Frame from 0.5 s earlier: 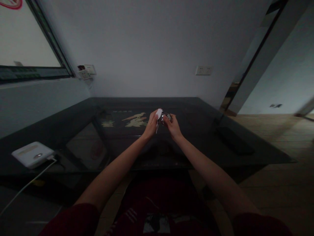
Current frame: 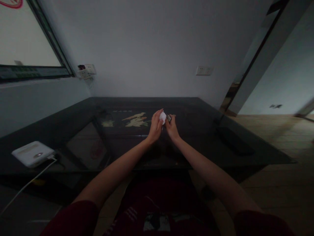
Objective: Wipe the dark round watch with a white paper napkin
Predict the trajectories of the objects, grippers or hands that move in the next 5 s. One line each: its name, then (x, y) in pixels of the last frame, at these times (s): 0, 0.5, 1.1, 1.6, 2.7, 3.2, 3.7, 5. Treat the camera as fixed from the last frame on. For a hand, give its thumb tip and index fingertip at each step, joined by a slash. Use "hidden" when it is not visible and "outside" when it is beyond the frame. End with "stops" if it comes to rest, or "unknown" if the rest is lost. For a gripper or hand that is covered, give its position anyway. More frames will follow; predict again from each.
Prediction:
dark round glassy watch: (166, 119) (163, 118) (161, 119) (165, 119) (160, 120) (160, 120) (164, 120) (158, 120)
white paper napkin: (162, 117) (157, 116) (156, 116) (160, 117) (156, 117) (155, 118) (159, 116) (154, 116)
left hand: (162, 119)/(164, 111) (155, 113)/(159, 110) (152, 111)/(161, 112) (158, 115)/(161, 110) (152, 114)/(159, 114) (153, 113)/(159, 115) (156, 115)/(159, 114) (152, 113)/(158, 114)
right hand: (164, 118)/(167, 115) (163, 118)/(165, 116) (163, 118)/(165, 114) (165, 118)/(166, 116) (160, 121)/(162, 116) (158, 123)/(162, 116) (160, 120)/(164, 116) (155, 127)/(159, 113)

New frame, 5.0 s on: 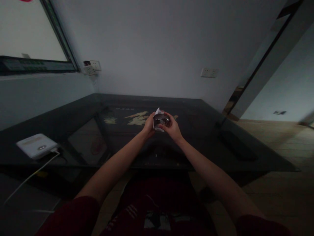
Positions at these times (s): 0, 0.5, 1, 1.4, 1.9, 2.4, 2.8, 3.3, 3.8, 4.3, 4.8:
left hand: (156, 112)/(161, 113) (159, 114)/(160, 110) (155, 112)/(161, 112) (156, 113)/(159, 109) (154, 111)/(158, 112) (155, 114)/(158, 113) (154, 114)/(157, 114) (155, 115)/(159, 114) (154, 115)/(157, 114) (153, 117)/(155, 115) (156, 116)/(157, 113)
right hand: (158, 126)/(162, 113) (161, 122)/(167, 110) (157, 127)/(162, 112) (160, 123)/(167, 109) (157, 128)/(162, 111) (159, 125)/(166, 113) (156, 129)/(162, 116) (160, 125)/(166, 114) (158, 126)/(164, 113) (161, 121)/(164, 114) (158, 123)/(167, 112)

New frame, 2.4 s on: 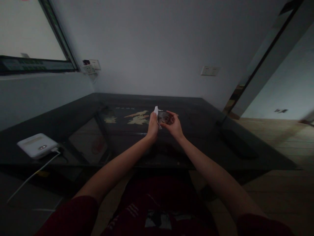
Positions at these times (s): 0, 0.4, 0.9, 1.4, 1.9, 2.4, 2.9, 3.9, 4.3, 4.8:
dark round glassy watch: (164, 117) (158, 120) (164, 118) (161, 119) (159, 118) (162, 119) (167, 117) (166, 116) (162, 117) (161, 119)
white paper napkin: (156, 113) (156, 113) (157, 113) (155, 113) (153, 115) (156, 116) (161, 119) (158, 117) (155, 117) (155, 114)
right hand: (159, 124)/(166, 112) (156, 128)/(162, 115) (160, 124)/(166, 113) (158, 125)/(164, 112) (161, 120)/(164, 113) (159, 122)/(167, 111) (161, 121)/(172, 110) (164, 119)/(166, 112) (159, 125)/(162, 113) (159, 125)/(162, 112)

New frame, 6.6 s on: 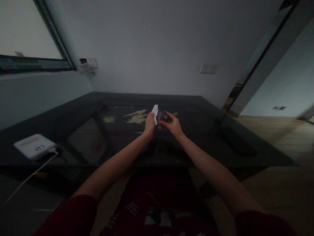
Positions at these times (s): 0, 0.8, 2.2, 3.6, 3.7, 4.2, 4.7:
left hand: (153, 112)/(156, 113) (154, 111)/(158, 111) (155, 109)/(158, 112) (161, 114)/(159, 109) (160, 113)/(159, 109) (154, 110)/(158, 112) (155, 111)/(158, 112)
right hand: (158, 123)/(161, 112) (160, 123)/(161, 112) (161, 121)/(162, 111) (164, 118)/(165, 110) (163, 118)/(165, 110) (161, 122)/(162, 111) (161, 122)/(163, 112)

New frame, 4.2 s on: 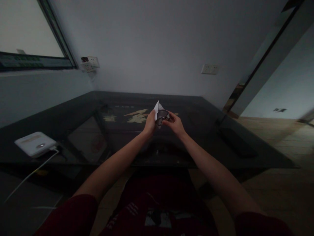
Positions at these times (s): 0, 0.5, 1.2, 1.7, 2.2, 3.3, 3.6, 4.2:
right hand: (162, 122)/(163, 111) (162, 122)/(164, 112) (166, 117)/(168, 109) (161, 124)/(161, 113) (163, 121)/(165, 110) (163, 121)/(164, 112) (161, 123)/(161, 113) (161, 123)/(162, 113)

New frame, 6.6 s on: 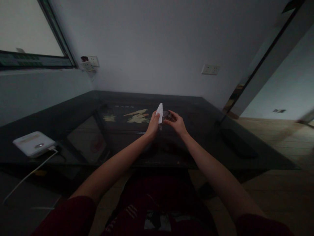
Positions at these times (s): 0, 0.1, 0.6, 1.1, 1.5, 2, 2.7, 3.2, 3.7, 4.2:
dark round glassy watch: (166, 115) (164, 117) (167, 115) (161, 119) (160, 119) (158, 121) (164, 118) (165, 118) (164, 116) (160, 120)
white paper napkin: (160, 113) (159, 111) (160, 113) (159, 113) (159, 113) (154, 117) (156, 117) (157, 115) (156, 113) (159, 112)
right hand: (163, 121)/(166, 111) (161, 123)/(163, 112) (163, 120)/(166, 110) (161, 125)/(162, 112) (160, 123)/(162, 111) (161, 119)/(161, 115) (159, 123)/(167, 112) (159, 123)/(167, 112) (158, 122)/(165, 110) (159, 130)/(160, 113)

